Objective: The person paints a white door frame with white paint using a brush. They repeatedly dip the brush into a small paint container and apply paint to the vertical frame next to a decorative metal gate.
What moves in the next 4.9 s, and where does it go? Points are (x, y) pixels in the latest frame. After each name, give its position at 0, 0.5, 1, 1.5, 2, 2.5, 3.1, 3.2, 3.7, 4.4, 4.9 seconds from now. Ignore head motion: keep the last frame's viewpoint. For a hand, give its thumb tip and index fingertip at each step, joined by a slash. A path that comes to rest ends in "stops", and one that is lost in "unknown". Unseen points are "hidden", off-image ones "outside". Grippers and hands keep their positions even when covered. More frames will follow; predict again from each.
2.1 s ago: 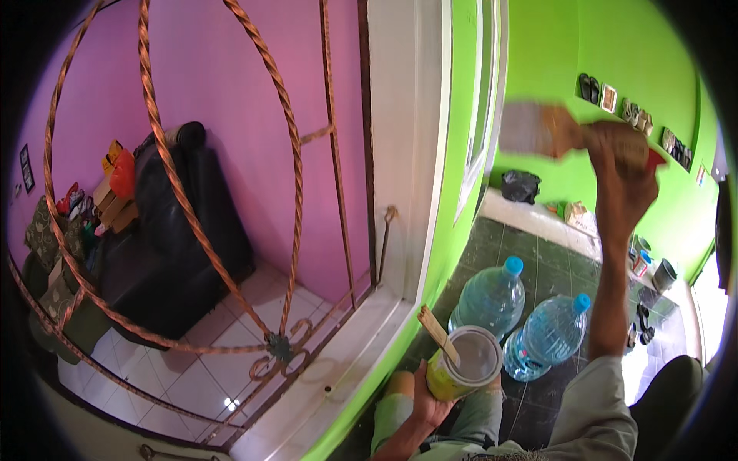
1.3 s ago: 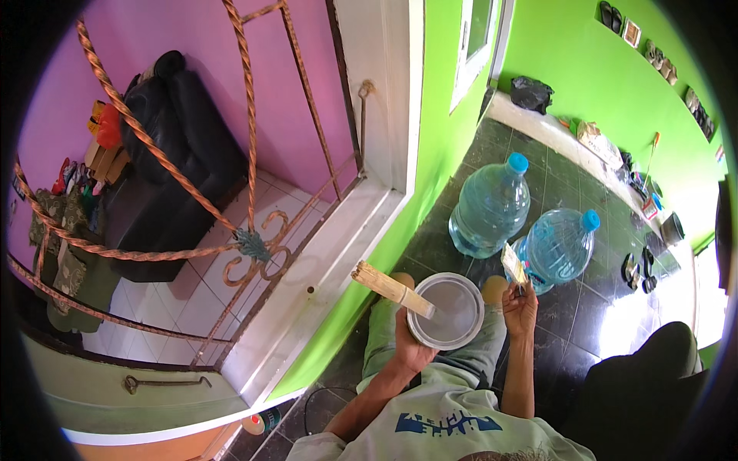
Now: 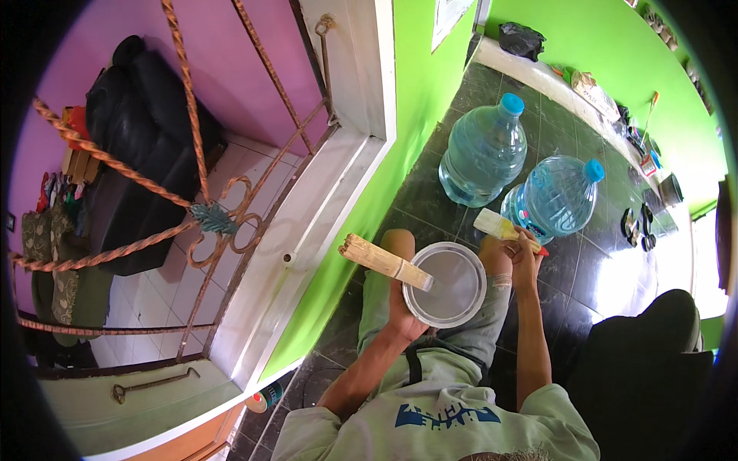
paintbrush with red-tipped wooden handle: (509, 232) (481, 237) (483, 250) (486, 248) (485, 250) (481, 275) (482, 323) (498, 353) hidden hidden hidden
small paint can with wooden stir stick: (444, 285) (434, 285) (416, 285) (418, 288) (406, 286) (431, 279) (460, 284) (488, 253) (509, 154) outside outside
left hand: (390, 271)/(429, 259) (401, 258)/(430, 246) (393, 251)/(418, 249) (401, 249)/(434, 250) (389, 247)/(427, 250) (418, 251)/(450, 253) (402, 234)/(467, 215) (429, 202)/(470, 187) (381, 130)/(457, 115) outside outside
right hand: (522, 236)/(516, 227) (482, 256)/(478, 242) (487, 272)/(480, 258) (485, 272)/(483, 258) (480, 287)/(481, 260) (472, 310)/(472, 278) (478, 358)/(477, 335) (493, 350)/(498, 327) unknown

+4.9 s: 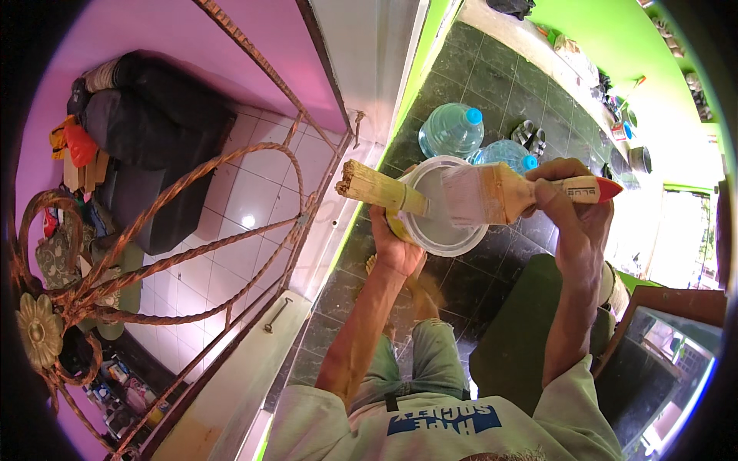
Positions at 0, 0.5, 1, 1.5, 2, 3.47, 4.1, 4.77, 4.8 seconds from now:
paintbrush with red-tipped wooden handle: (521, 194) (500, 208) (506, 196) outside hidden hidden hidden hidden hidden
small paint can with wooden stir stick: (444, 206) (435, 214) (427, 204) (406, 220) (412, 254) (410, 262) (411, 261) (412, 267) (413, 267)
left hand: (374, 194)/(413, 172) (372, 214)/(400, 196) (366, 212)/(405, 187) (345, 229)/(380, 202) (356, 257)/(389, 237) (351, 263)/(386, 241) (350, 259)/(387, 235) (348, 266)/(390, 239) (348, 265)/(390, 240)
right hand: (542, 183)/(533, 177) (538, 204)/(528, 196) (548, 212)/(532, 191) unknown

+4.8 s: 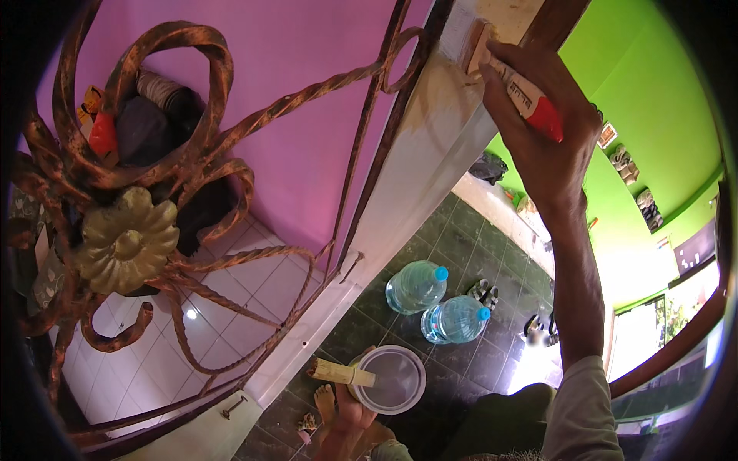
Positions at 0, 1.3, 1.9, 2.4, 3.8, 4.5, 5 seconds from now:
paintbrush with red-tipped wooden handle: (498, 69) (420, 185) (424, 178) (454, 156) (470, 128) (497, 90) (503, 126)
right hand: (488, 77)/(494, 48) (416, 187)/(416, 178) (422, 185)/(419, 171) (454, 168)/(453, 148) (464, 133)/(467, 113) (493, 97)/(498, 79) (503, 133)/(504, 112)

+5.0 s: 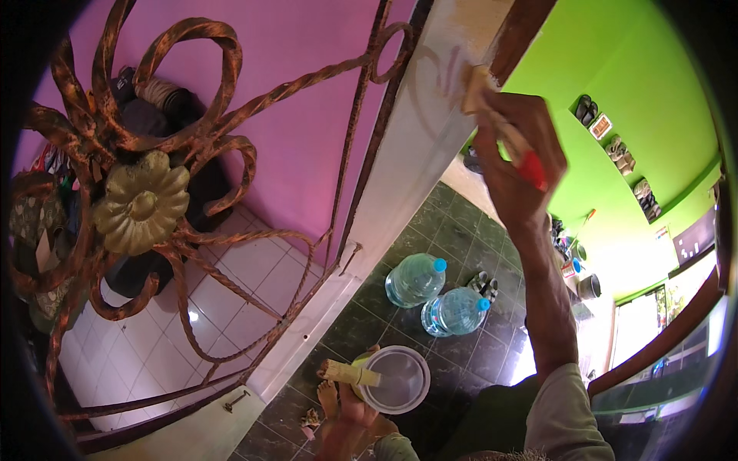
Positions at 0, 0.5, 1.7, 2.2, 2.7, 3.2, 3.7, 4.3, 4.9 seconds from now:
paintbrush with red-tipped wooden handle: (487, 109) (499, 133) (402, 195) (475, 50) (390, 203) (450, 107) (445, 108) outside outside
small paint can with wooden stir stick: (393, 379) (392, 393) (388, 410) (391, 413) (388, 419) (387, 416) (382, 411) (388, 412) (389, 407)
left hand: (341, 365)/(374, 352) (340, 378)/(375, 367) (335, 395)/(367, 384) (334, 402)/(370, 387) (332, 407)/(367, 392) (332, 401)/(367, 387) stops
right hand: (487, 117)/(486, 97) (486, 139)/(495, 118) (407, 215)/(401, 203) (484, 75)/(462, 51) (391, 211)/(388, 205) (456, 129)/(443, 112) (439, 111)/(448, 105) outside outside

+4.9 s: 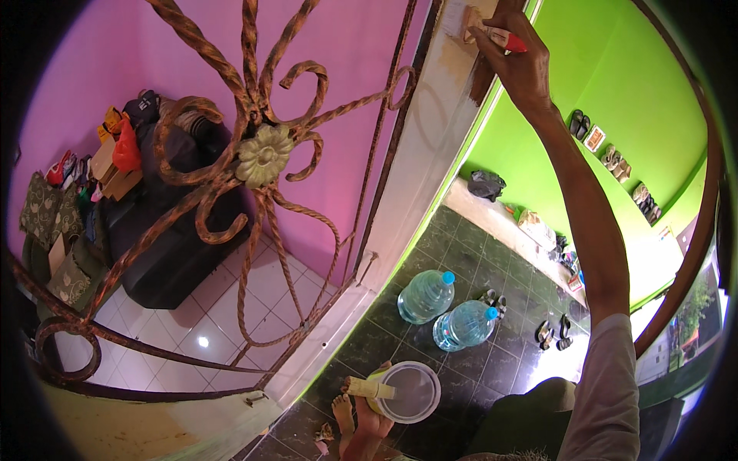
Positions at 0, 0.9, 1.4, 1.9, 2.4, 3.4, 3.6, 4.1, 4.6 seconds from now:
paintbrush with red-tipped wooden handle: (482, 31) (474, 33) (483, 45) (490, 63) (476, 82) (486, 106) (473, 75) (484, 111) (486, 48)
right hand: (473, 32)/(488, 22) (462, 40)/(476, 29) (477, 46)/(490, 38) (487, 66)/(494, 59) (501, 102)/(480, 88) (505, 124)/(481, 111) (492, 92)/(470, 84) (498, 124)/(481, 116) (516, 72)/(491, 56)

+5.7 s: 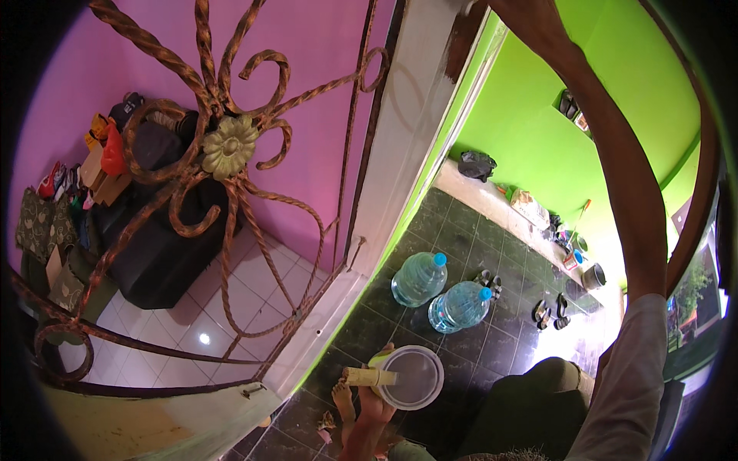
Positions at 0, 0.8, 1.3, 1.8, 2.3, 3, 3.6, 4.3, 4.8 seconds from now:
paintbrush with red-tipped wooden handle: (467, 5) outside (384, 98) outside (396, 47) outside (448, 11) (444, 110) outside
right hand: outside outside (394, 105)/(381, 93) outside (417, 52)/(394, 37) outside outside (441, 111)/(454, 110) outside

